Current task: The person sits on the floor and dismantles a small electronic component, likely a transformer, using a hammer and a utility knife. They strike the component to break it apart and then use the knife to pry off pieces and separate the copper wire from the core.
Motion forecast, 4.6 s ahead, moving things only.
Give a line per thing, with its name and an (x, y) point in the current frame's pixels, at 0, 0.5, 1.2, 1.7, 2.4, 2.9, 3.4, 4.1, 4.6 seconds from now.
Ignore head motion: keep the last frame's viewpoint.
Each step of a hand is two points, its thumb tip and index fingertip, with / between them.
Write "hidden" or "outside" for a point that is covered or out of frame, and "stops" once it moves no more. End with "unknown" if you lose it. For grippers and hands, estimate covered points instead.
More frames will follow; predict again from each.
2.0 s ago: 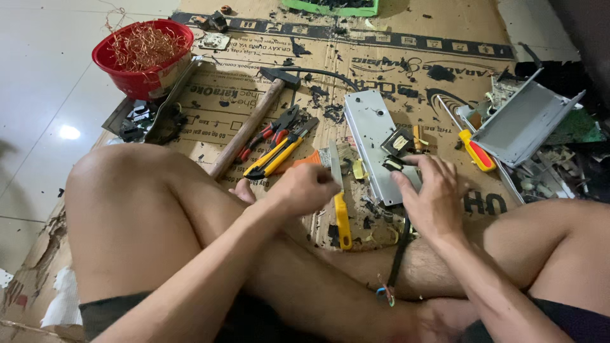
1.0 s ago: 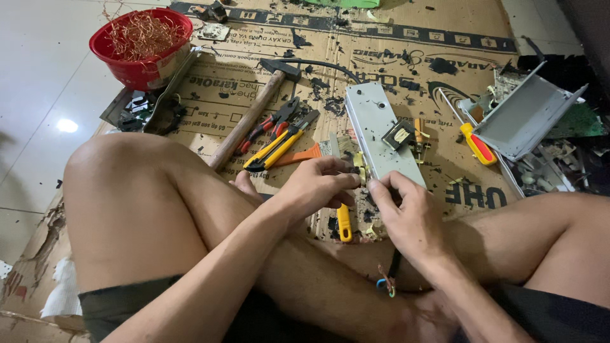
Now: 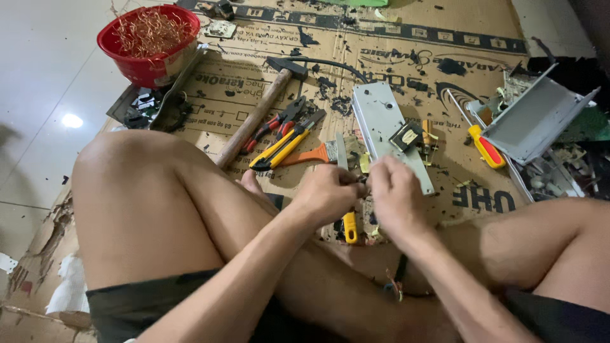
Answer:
small black transformer with yellow tape: (363, 183) (367, 179) (364, 177) (404, 163) (409, 163) (400, 159) (400, 159) (414, 173) (414, 169)
hammer with wooden handle: (257, 112) (257, 112) (257, 112) (257, 112) (268, 107) (311, 121) (399, 172) (401, 184) (353, 136)
left hand: (368, 192)/(363, 194) (365, 175)/(361, 179) (365, 173)/(361, 176) (323, 157)/(320, 158) (253, 128)/(239, 128) (320, 96)/(319, 104) (379, 217)/(361, 214) (371, 216)/(371, 224) (356, 172)/(339, 175)
right hand: (378, 168)/(369, 180) (376, 177)/(369, 173) (372, 181)/(364, 167) (404, 165)/(408, 163) (419, 180)/(422, 156) (407, 154)/(411, 159) (419, 183)/(419, 168) (408, 184)/(417, 180) (407, 177)/(413, 163)

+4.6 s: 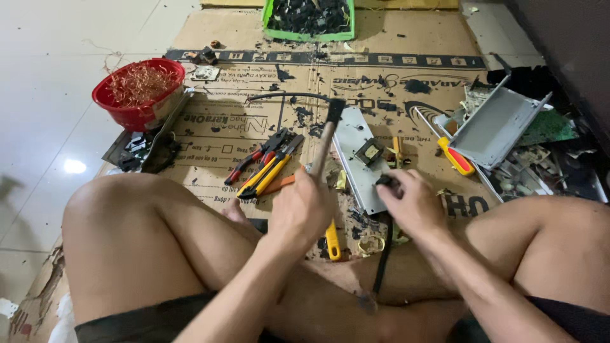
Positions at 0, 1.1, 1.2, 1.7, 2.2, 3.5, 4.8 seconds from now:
small black transformer with yellow tape: (386, 182) (376, 196) (375, 198) (378, 196) (379, 191) (398, 184) (413, 192)
hammer with wooden handle: (319, 157) (245, 141) stops
yellow and black utility knife: (269, 171) (269, 171) (269, 171) (269, 171) (269, 171) (277, 166) (378, 236)
left hand: (327, 190)/(314, 193) (376, 206)/(376, 190) (378, 206)/(374, 191) (369, 200)/(370, 191) (374, 196)/(372, 191) (274, 187)/(265, 165) (390, 243)/(368, 252)
right hand: (380, 190)/(385, 177) (375, 204)/(371, 182) (374, 204)/(367, 184) (381, 206)/(381, 186) (381, 195)/(377, 182) (410, 170)/(393, 183) (422, 190)/(399, 182)

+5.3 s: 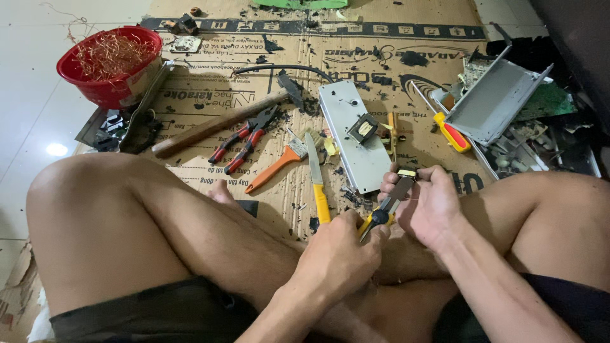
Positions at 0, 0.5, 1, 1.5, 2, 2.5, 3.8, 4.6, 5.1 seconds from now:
small black transformer with yellow tape: (406, 174) (408, 175) (411, 175) (409, 177) (404, 177) (405, 177) (403, 183) (395, 181) (395, 180)
yellow and black utility knife: (373, 220) (378, 219) (381, 220) (366, 206) (375, 225) (370, 221) (328, 156) (360, 225) (360, 228)
left hand: (385, 227)/(361, 242) (384, 219)/(371, 249) (392, 225)/(382, 238) (369, 222)/(354, 223) (392, 228)/(366, 220) (382, 219)/(371, 223) (356, 140)/(345, 148) (378, 202)/(376, 217) (381, 199)/(377, 222)
right hand: (416, 171)/(394, 166) (417, 170)/(398, 170) (420, 168)/(398, 168) (420, 169)/(396, 171) (417, 170)/(390, 169) (418, 174)/(387, 170) (415, 179)/(386, 178) (408, 170)/(383, 181) (412, 173)/(379, 185)

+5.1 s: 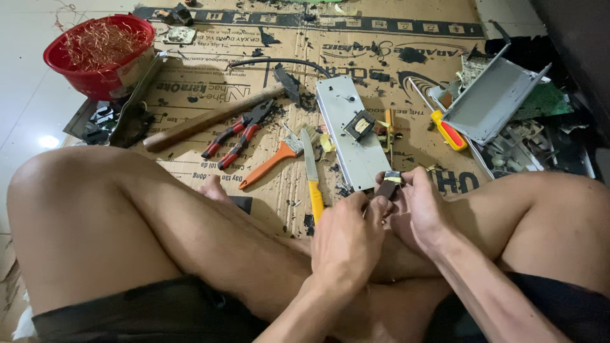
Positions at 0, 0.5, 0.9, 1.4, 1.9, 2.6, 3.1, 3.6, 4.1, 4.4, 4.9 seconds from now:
small black transformer with yellow tape: (392, 178) (392, 179) (393, 183) (389, 179) (385, 187) (376, 181) (353, 191) (344, 203) (357, 192) (358, 189) (349, 188)
yellow and black utility knife: (356, 227) (343, 238) (278, 170) (355, 224) (343, 203) (268, 164) stops
left hand: (378, 197)/(373, 221) (379, 198)/(367, 217) (277, 109)/(282, 143) (373, 204)/(368, 210) (369, 171)/(369, 184) (362, 197)/(359, 158) (356, 198)/(354, 189) (348, 212)/(346, 205) (366, 205)/(356, 189) (361, 197)/(355, 182) (363, 201)/(349, 182)
right hand: (410, 171)/(376, 183) (405, 173)/(378, 181) (405, 176)/(391, 185) (403, 177)/(378, 179) (396, 182)/(370, 187) (384, 176)/(374, 179) (363, 191)/(362, 182) (355, 212)/(347, 211) (365, 191)/(364, 202) (373, 189)/(370, 196) (372, 185)/(367, 183)

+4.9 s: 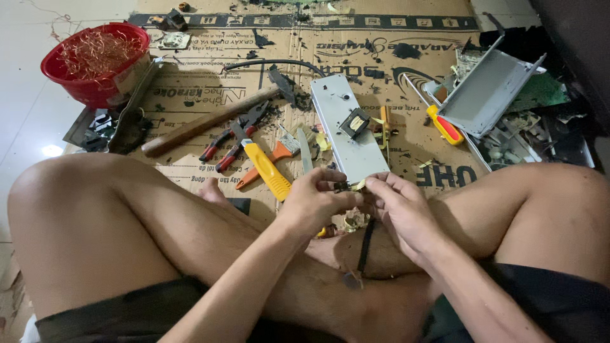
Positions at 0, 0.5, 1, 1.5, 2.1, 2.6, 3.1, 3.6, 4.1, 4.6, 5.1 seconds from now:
small black transformer with yellow tape: (343, 186) (316, 184) hidden hidden hidden hidden hidden hidden hidden hidden hidden
thin copper wire coil with yellow tape: (359, 185) (394, 169) (361, 184) (354, 188) (392, 176) (321, 186) (338, 181) (339, 179) (340, 172) (342, 188) (356, 185)
left hand: (357, 198)/(343, 179) (320, 191)/(311, 167) (314, 162)/(322, 161) (354, 195)/(350, 195) (278, 157)/(275, 162) (312, 169)/(312, 171) (340, 172)/(345, 174) (336, 171)/(343, 169) (339, 161)/(352, 158) (332, 167)/(339, 167) (330, 168)/(324, 171)
right hand: (366, 181)/(362, 180) (410, 165)/(389, 166) (379, 181)/(368, 181) (360, 186)/(352, 192) (401, 171)/(387, 178) (324, 183)/(325, 196) (325, 203)/(335, 204) (332, 187)/(346, 205) (333, 185)/(354, 199) (335, 202)/(352, 213) (350, 179)/(353, 186)

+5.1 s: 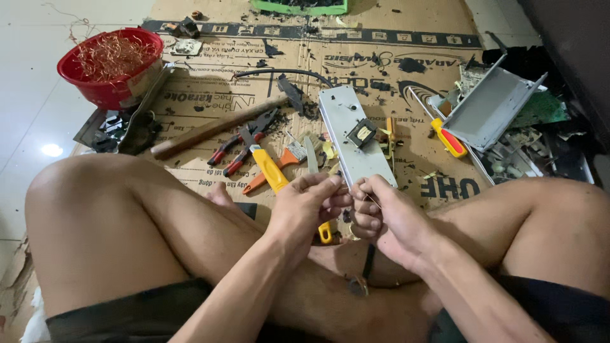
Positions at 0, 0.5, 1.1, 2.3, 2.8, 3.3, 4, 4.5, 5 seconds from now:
yellow and black utility knife: (270, 171) (270, 171) (270, 171) (270, 171) (270, 171) (270, 171) (270, 171) (267, 174) (235, 187)
larger black transformer with pale label: (362, 133) (362, 133) (362, 133) (362, 133) (362, 133) (362, 133) (361, 133) (370, 151) (368, 153)
thin copper wire coil with yellow tape: (364, 194) (397, 194) (367, 196) (371, 209) (348, 185) (289, 165) hidden hidden hidden
left hand: (339, 177)/(332, 179) (330, 161)/(333, 177) (373, 167)/(371, 182) (371, 214)/(367, 219) (359, 185)/(349, 183) (292, 169)/(290, 172) (113, 52)/(93, 63) (288, 185)/(281, 184) (257, 172)/(259, 182)
right hand: (359, 188)/(362, 195) (389, 175)/(394, 183) (368, 182)/(359, 188) (365, 206)/(368, 208) (350, 166)/(325, 170) (322, 137)/(279, 156) (352, 142)/(351, 147) (364, 167)/(370, 137) (321, 198)/(315, 188)

